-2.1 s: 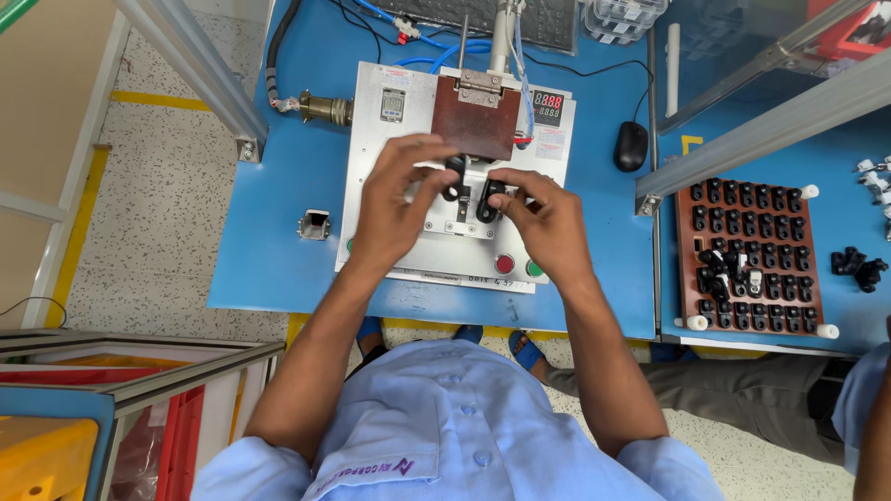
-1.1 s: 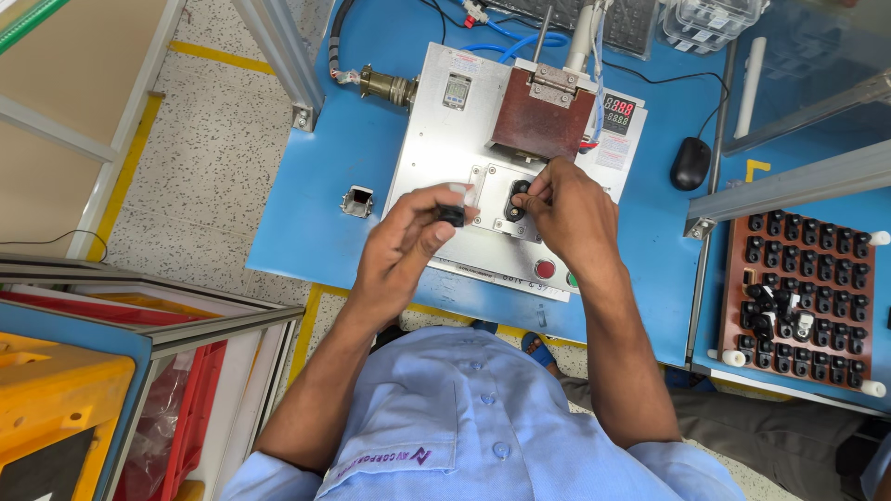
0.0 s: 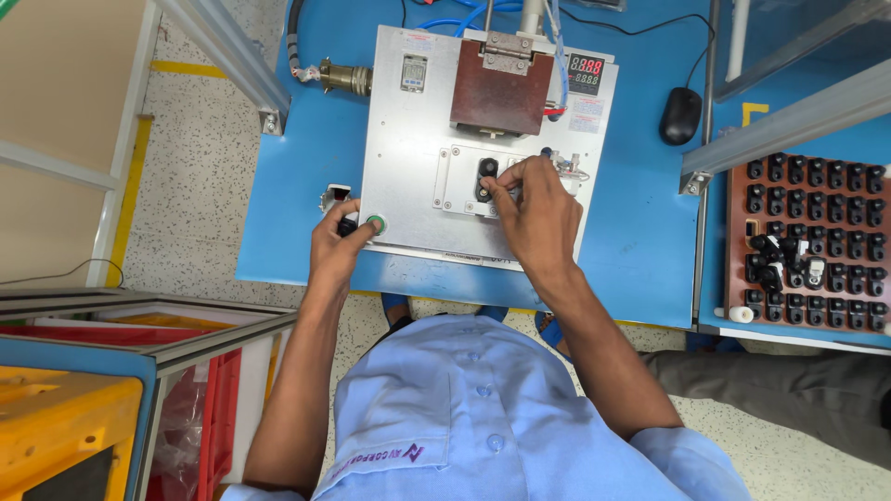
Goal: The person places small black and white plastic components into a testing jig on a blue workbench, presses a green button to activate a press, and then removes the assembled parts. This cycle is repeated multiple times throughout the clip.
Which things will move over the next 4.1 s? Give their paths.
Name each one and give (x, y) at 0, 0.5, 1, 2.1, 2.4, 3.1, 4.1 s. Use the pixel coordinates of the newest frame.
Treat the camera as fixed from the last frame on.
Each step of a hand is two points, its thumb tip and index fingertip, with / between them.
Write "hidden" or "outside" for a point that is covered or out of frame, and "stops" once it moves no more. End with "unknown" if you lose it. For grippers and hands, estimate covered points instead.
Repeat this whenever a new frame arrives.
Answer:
black and white plastic component: (347, 227) (336, 220) (336, 226) (361, 208) (421, 218) (422, 238) (392, 235)
left hand: (379, 221)/(368, 203) (371, 221)/(360, 203) (372, 220)/(358, 201) (385, 226)/(361, 206) (449, 258)/(389, 228) (461, 282)/(391, 232) (367, 253)/(375, 202)
right hand: (484, 183)/(509, 181) (568, 218)/(577, 191) (559, 241)/(554, 235) (487, 166)/(504, 140) (489, 169)/(501, 133) (490, 170)/(504, 133) (490, 153)/(498, 144)

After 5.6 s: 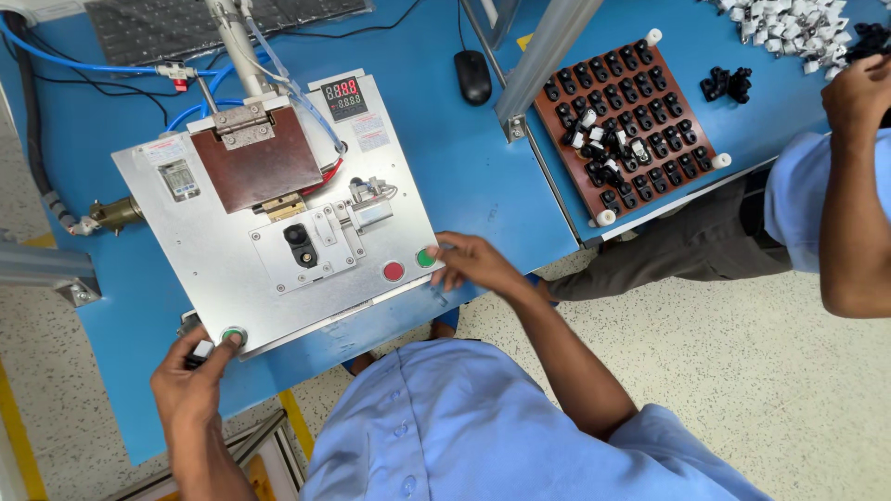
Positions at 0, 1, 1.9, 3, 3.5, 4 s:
black and white plastic component: (199, 354) (170, 327) (162, 418) outside hidden hidden
black and white plastic component: (301, 245) (240, 266) (253, 351) outside hidden hidden
left hand: (241, 339)/(218, 327) (218, 281)/(183, 260) (231, 379)/(181, 380) outside unknown
right hand: (435, 251)/(426, 244) (303, 249)/(276, 225) (296, 253)/(310, 235) (296, 244)/(311, 216) (301, 259)/(310, 242) (430, 275)/(430, 258)

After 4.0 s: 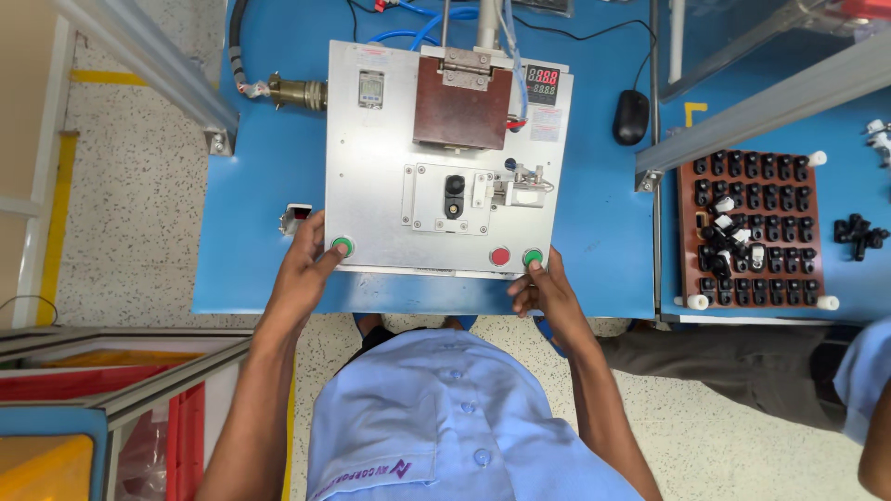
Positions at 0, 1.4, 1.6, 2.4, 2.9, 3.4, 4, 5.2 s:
black and white plastic component: (454, 196) (454, 196) (454, 196) (454, 196) (454, 196) (454, 196) (454, 196) (341, 190)
black and white plastic component: hidden hidden hidden (682, 202) (613, 243) (572, 254) (569, 251) (454, 209)
left hand: (342, 246)/(334, 210) (456, 162)/(439, 136) (450, 153)/(437, 128) (441, 146)/(438, 121) (428, 197)/(422, 177) (335, 234)/(313, 203) (338, 239)/(317, 202) (345, 199)/(322, 164)
right hand: (539, 260)/(539, 244) (672, 219)/(672, 210) (726, 198)/(754, 187) (684, 202)/(669, 180) (609, 228)/(604, 213) (543, 245)/(547, 223) (525, 254)/(545, 220) (452, 186)/(471, 154)

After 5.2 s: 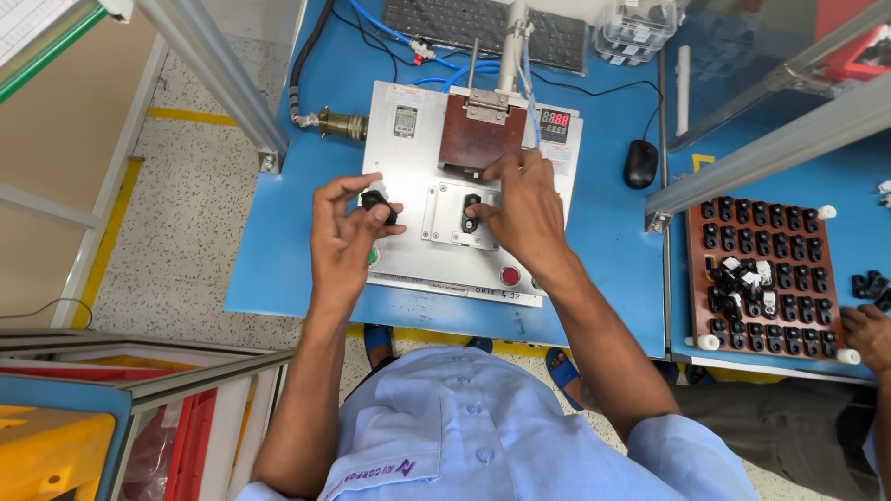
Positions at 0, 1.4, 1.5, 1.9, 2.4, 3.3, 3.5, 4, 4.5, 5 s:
black and white plastic component: (377, 207) (329, 248) (333, 253) (343, 249) (368, 236) hidden hidden hidden hidden hidden
left hand: (382, 210)/(365, 182) (354, 238)/(341, 225) (365, 247)/(345, 233) (373, 257)/(360, 241) (344, 239)/(364, 200) unknown
right hand: (471, 210)/(488, 184) (560, 277)/(579, 262) (559, 283)/(570, 265) (544, 280)/(539, 282) (545, 276)/(542, 280) (546, 257)/(559, 235) (529, 231)/(528, 209) (462, 197)/(465, 184) (460, 204)/(472, 177) (462, 192)/(471, 180)

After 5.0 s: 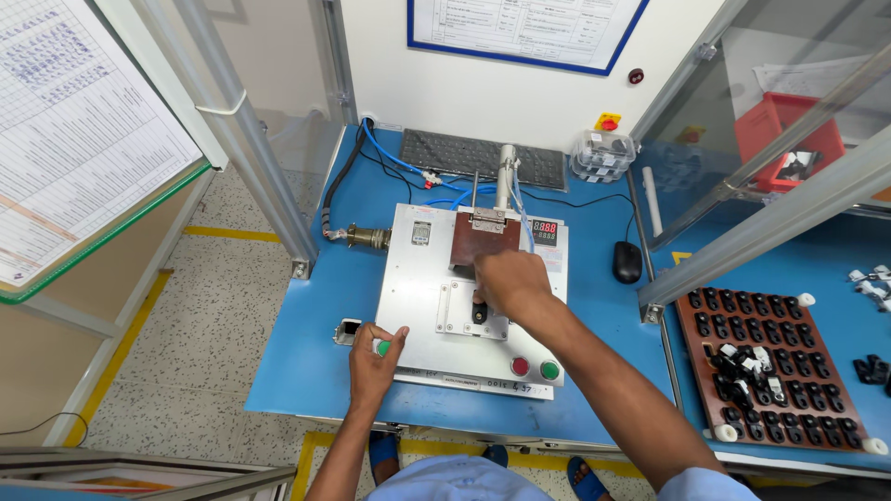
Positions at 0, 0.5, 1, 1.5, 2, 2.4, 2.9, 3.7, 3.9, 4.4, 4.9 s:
black and white plastic component: (479, 308) (479, 308) (479, 308) (479, 308) (479, 308) (484, 316) (383, 317) (441, 341) (420, 355) (224, 357) hidden
black and white plastic component: (702, 324) (702, 324) (702, 324) (702, 324) (613, 319) (534, 313) (484, 317) (486, 317) (489, 316) (486, 312) (479, 313)
left hand: (406, 331)/(387, 342) (389, 339)/(391, 340) (388, 354)/(394, 343) (394, 350)/(395, 339) (400, 341)/(394, 330) (492, 311)/(482, 288) (387, 319)/(382, 297) (432, 359)/(420, 331) (394, 344)/(411, 329) (250, 361)/(258, 331) unknown
right hand: (480, 295)/(487, 285) (573, 391)/(601, 373) (564, 368)/(553, 357) (645, 337)/(643, 331) (736, 304)/(761, 307) (542, 314)/(540, 292) (481, 311)/(503, 290) (483, 316)/(505, 308) (488, 315)/(507, 307) (487, 314)/(493, 307) (561, 376)/(573, 352)

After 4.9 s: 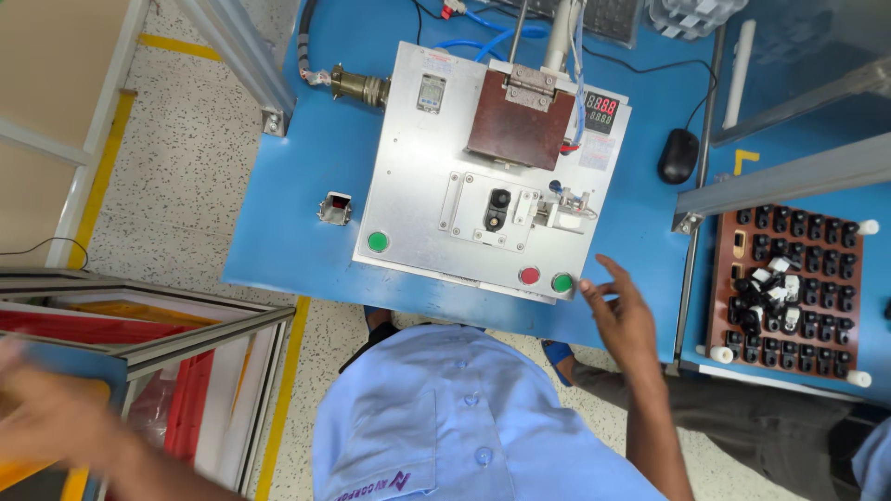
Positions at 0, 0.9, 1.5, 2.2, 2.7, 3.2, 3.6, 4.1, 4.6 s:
black and white plastic component: (743, 216) (743, 216) (743, 216) (743, 216) (748, 209) (790, 205) (673, 266) (583, 282) (574, 277)
right hand: (583, 285)/(602, 258) (567, 267)/(561, 267) (652, 261)/(651, 250) (774, 249)/(781, 243) (760, 210)/(776, 196) (804, 203)/(810, 199) (697, 271)/(689, 250) (587, 271)/(583, 257) (554, 278)/(563, 264)

